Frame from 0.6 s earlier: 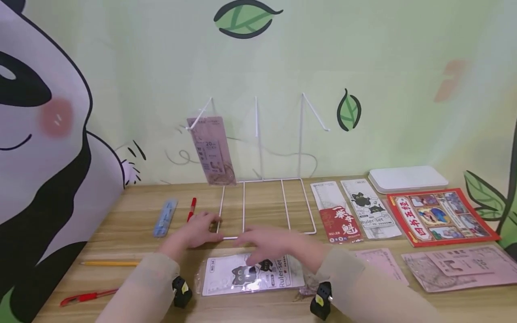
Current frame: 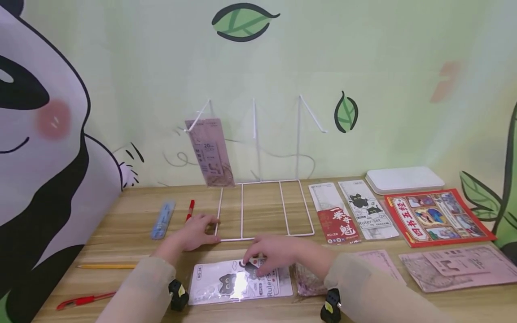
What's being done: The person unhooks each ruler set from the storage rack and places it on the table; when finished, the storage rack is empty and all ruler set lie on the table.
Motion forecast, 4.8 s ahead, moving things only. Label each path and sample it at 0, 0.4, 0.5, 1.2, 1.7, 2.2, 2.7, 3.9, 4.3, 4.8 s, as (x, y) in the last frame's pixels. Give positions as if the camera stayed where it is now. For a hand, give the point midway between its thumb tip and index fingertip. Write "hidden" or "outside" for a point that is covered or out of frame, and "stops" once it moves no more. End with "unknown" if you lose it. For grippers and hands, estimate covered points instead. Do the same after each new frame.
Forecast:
pink ruler set in clear sleeve: (210, 153) (210, 153) (210, 153) (210, 153) (210, 153) (210, 154) (224, 155) (236, 187) (266, 226) (283, 274)
right hand: (248, 260) (251, 253) (250, 244) (235, 181) (221, 162) (216, 158) (224, 146) (234, 176) (251, 211) (257, 258)

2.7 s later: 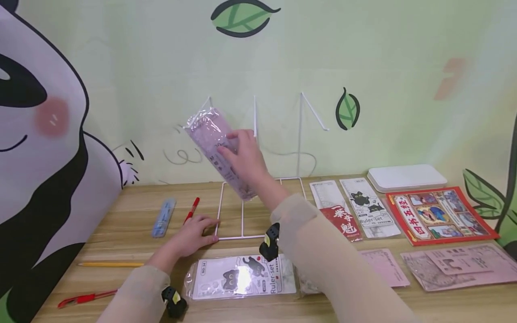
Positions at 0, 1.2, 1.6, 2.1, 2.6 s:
pink ruler set in clear sleeve: (224, 153) (236, 185) (266, 225) (283, 272) hidden
right hand: (224, 143) (234, 174) (252, 210) (258, 257) unknown

